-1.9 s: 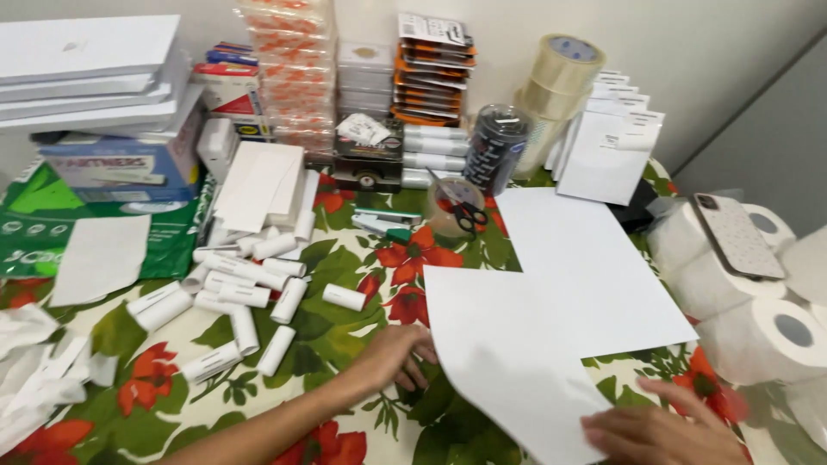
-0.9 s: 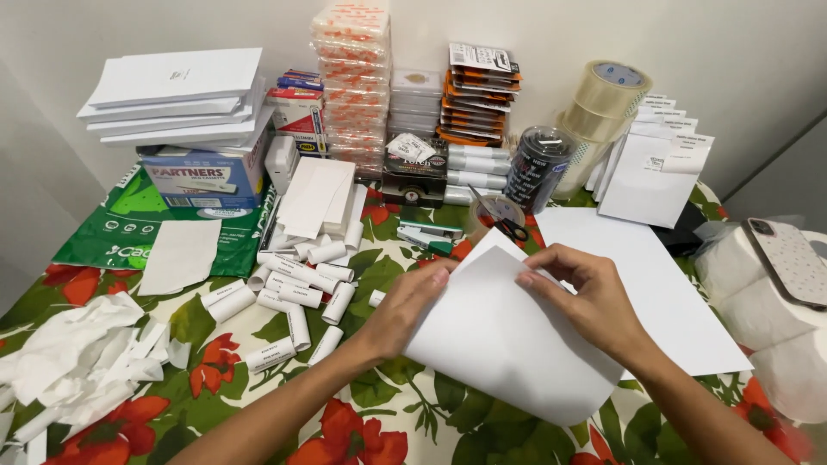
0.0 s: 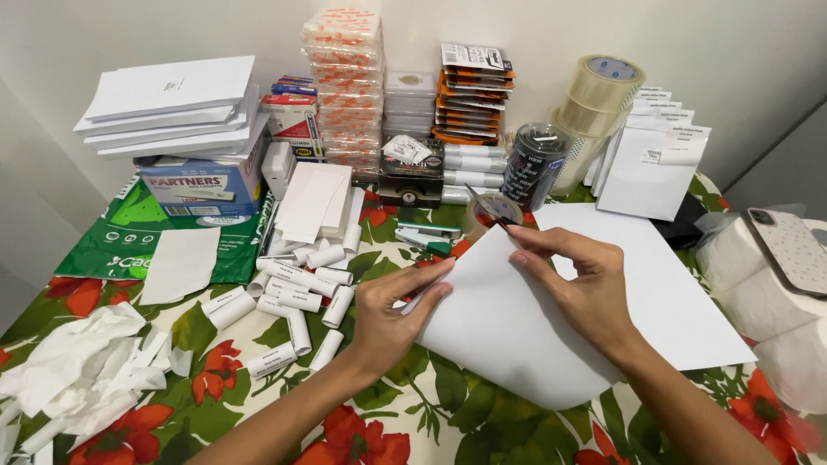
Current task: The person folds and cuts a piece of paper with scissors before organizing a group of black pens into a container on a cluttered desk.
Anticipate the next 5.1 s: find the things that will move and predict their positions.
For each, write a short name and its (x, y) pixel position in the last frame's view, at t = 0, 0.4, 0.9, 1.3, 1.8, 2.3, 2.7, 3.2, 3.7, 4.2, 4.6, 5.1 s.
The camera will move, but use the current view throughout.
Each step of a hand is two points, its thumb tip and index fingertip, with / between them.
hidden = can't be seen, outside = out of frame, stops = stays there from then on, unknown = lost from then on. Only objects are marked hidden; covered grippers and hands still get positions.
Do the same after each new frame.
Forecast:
white sheet of paper: (510, 323) (505, 314) (502, 326) (500, 334) (501, 331) (503, 334) (498, 341) (470, 310) (482, 315) (492, 349) (499, 360) (485, 379)
left hand: (447, 285)/(453, 262) (449, 287)/(452, 264) (463, 275)/(462, 248) (470, 267)/(469, 250) (467, 266)/(471, 249) (463, 268)/(472, 255) (466, 270)/(469, 251) (422, 248)/(426, 236) (397, 259)/(392, 248) (392, 285)/(389, 278) (396, 297)/(395, 290) (403, 324)/(402, 323)
right hand: (513, 255)/(513, 230) (510, 251)/(505, 231) (499, 266)/(488, 252) (497, 272)/(485, 258) (496, 273)/(489, 257) (497, 274)/(487, 259) (496, 276)/(485, 264) (524, 314)/(516, 266) (582, 313)/(587, 283) (590, 328)/(591, 300) (593, 324)/(593, 299) (544, 335)/(539, 323)

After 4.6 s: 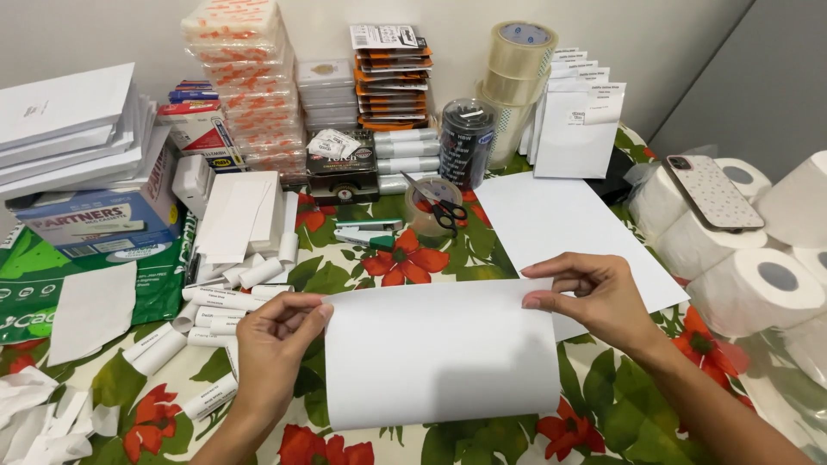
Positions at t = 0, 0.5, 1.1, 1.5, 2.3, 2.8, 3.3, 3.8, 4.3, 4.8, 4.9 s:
white sheet of paper: (442, 354) (440, 371) (435, 341) (439, 351) (438, 355) (440, 355) (440, 351) (439, 351) (439, 358) stops
small white labelled paper roll: hidden (333, 313) (313, 278) stops
left hand: (328, 309)/(327, 301) (350, 331)/(349, 330) (350, 304)/(349, 296) (347, 313)/(346, 308) (347, 316)/(347, 308) (351, 316)/(348, 308) (349, 315)/(348, 309) (349, 317)/(346, 307) (350, 325)/(356, 304) stops
right hand: (528, 301)/(526, 276) (491, 315)/(486, 304) (491, 294)/(486, 271) (499, 298)/(494, 279) (501, 302)/(497, 278) (504, 301)/(500, 280) (502, 298)/(498, 283) (503, 297)/(499, 281) (501, 304)/(497, 276) (503, 301)/(500, 284) (502, 302)/(499, 286)

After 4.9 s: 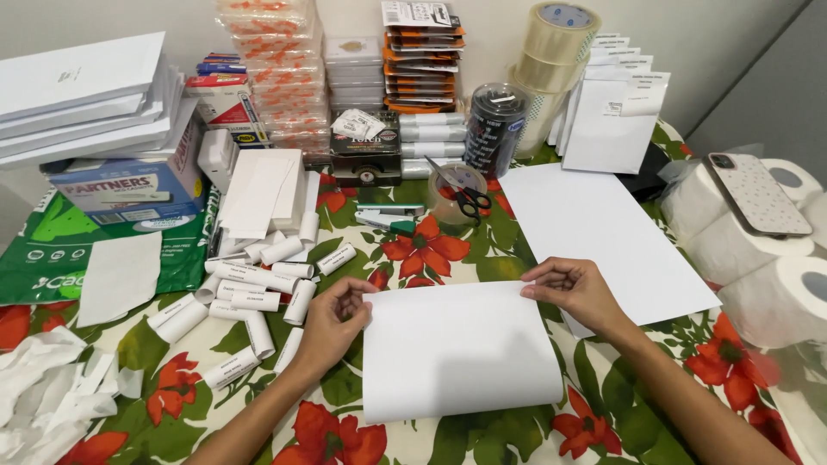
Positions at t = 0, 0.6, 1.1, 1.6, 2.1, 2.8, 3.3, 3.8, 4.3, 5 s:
white sheet of paper: (460, 350) (460, 347) (454, 340) (444, 294) (444, 292) (443, 295) (441, 299) (438, 301) stops
left hand: (366, 310)/(375, 291) (370, 309)/(381, 293) (367, 302)/(377, 285) (367, 267)/(366, 251) (367, 266)/(370, 246) (387, 291)/(389, 272) (415, 326)/(391, 285) (420, 335)/(405, 275) (437, 351)/(405, 273) (440, 360)/(406, 273)
right hand: (524, 295)/(522, 278) (519, 293)/(516, 278) (512, 290)/(510, 273) (495, 261)/(493, 244) (492, 256)/(489, 243) (474, 274)/(474, 258) (465, 314)/(463, 261) (456, 335)/(454, 273) (448, 349)/(438, 294) (441, 364)/(435, 278)

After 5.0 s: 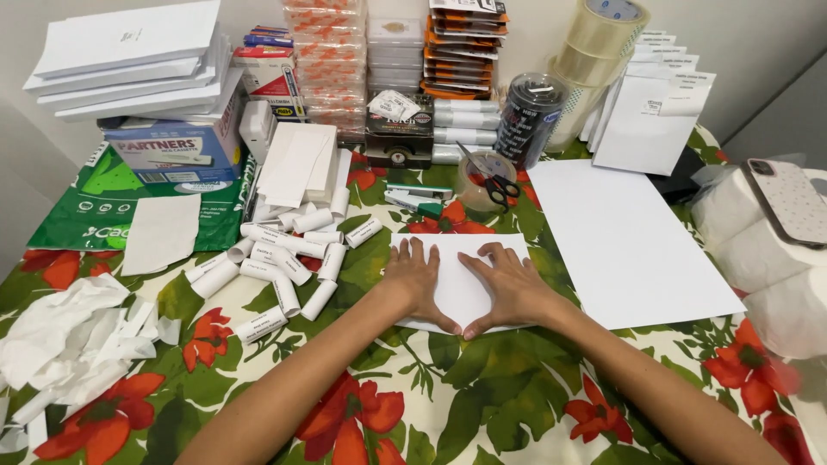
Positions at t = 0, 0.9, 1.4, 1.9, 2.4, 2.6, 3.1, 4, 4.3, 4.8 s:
white sheet of paper: (461, 284) (465, 283) (468, 284) (463, 284) (465, 284) (464, 284) (460, 283) (456, 282) (457, 276) (471, 269)
left hand: (463, 337)/(434, 252) (463, 336)/(435, 252) (467, 335)/(437, 253) (448, 333)/(434, 252) (412, 350)/(429, 253) (413, 345)/(431, 254) (441, 370)/(453, 334) (418, 365)/(417, 340) (442, 328)/(436, 310) (463, 294)/(456, 294)
right hand: (463, 341)/(462, 260) (502, 338)/(472, 267) (546, 341)/(485, 273) (544, 341)/(485, 272) (543, 343)/(484, 273) (544, 342)/(483, 275) (507, 358)/(464, 303) (523, 342)/(508, 318) (494, 332)/(485, 316) (488, 297)/(486, 292)

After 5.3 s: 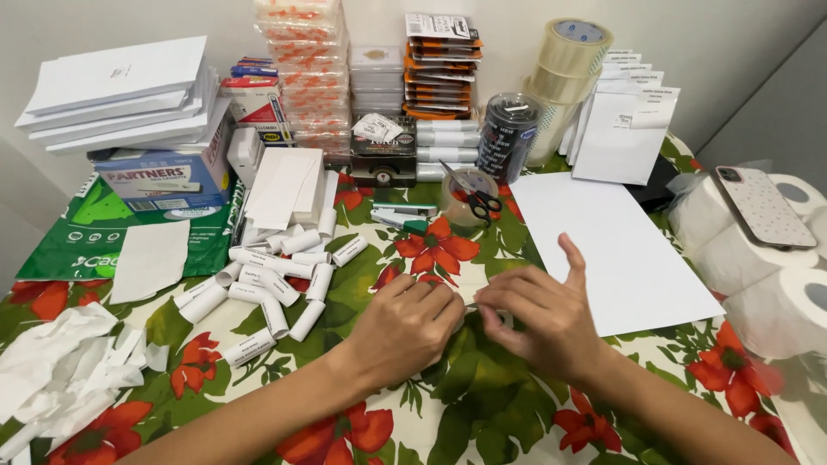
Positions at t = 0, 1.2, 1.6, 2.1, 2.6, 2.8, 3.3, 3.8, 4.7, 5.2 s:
white sheet of paper: (470, 307) (467, 300) (473, 315) (483, 325) (497, 325) (509, 320) (504, 327) (500, 328) (504, 332) (504, 338)
left hand: (451, 301)/(451, 309) (458, 292)/(463, 277) (453, 281)/(453, 282) (445, 279)/(445, 279) (397, 247)/(401, 257) (380, 245)/(401, 224) (444, 300)/(437, 236) (444, 311)/(432, 239) (433, 305)/(428, 251) (443, 326)/(437, 259)
right hand: (477, 308)/(479, 308) (483, 283)/(482, 280) (476, 285)/(474, 285) (485, 297)/(482, 291) (527, 302)/(522, 295) (550, 280)/(548, 280) (539, 283)/(532, 276) (532, 288)/(532, 290) stops

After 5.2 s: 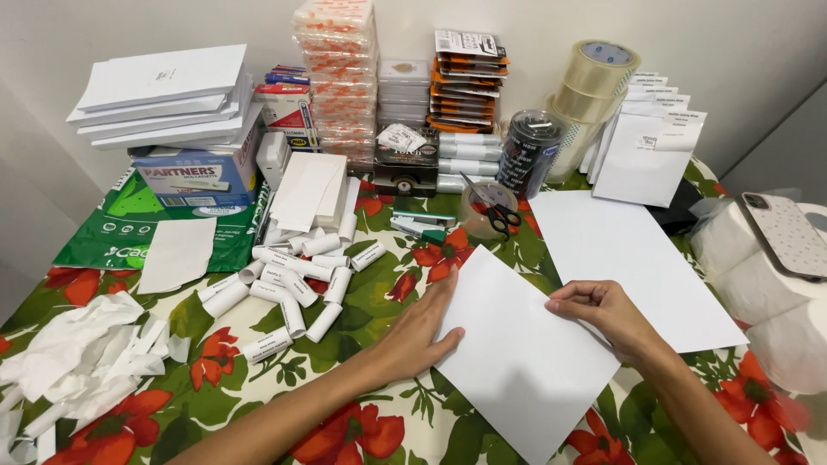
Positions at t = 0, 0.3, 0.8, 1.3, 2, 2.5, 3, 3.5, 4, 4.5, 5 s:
white sheet of paper: (519, 351) (520, 358) (544, 273) (471, 324) (446, 346) (448, 346) (449, 346) (409, 303) (424, 260) (432, 269) (428, 266)
black-handled scissors: (492, 209) (492, 209) (492, 209) (492, 209) (492, 209) (492, 209) (484, 199) (531, 229) (576, 314) (557, 325) (552, 331)
left hand: (461, 335)/(457, 268) (454, 330)/(466, 286) (472, 236)/(465, 237) (422, 271)/(418, 269) (394, 308)/(411, 252) (415, 325)/(436, 300) (436, 327)/(460, 295) (394, 282)/(413, 247) (380, 257)/(388, 216) (385, 269)/(397, 228) (383, 270)/(395, 229)
right hand: (553, 306)/(548, 301) (551, 311)/(545, 305) (602, 253)/(595, 239) (545, 286)/(521, 299) (518, 297)/(515, 273) (523, 258)/(521, 252) (497, 226)/(504, 206) (546, 253)/(536, 233) (619, 362)/(568, 354) (585, 396)/(552, 367) (576, 385)/(549, 369)

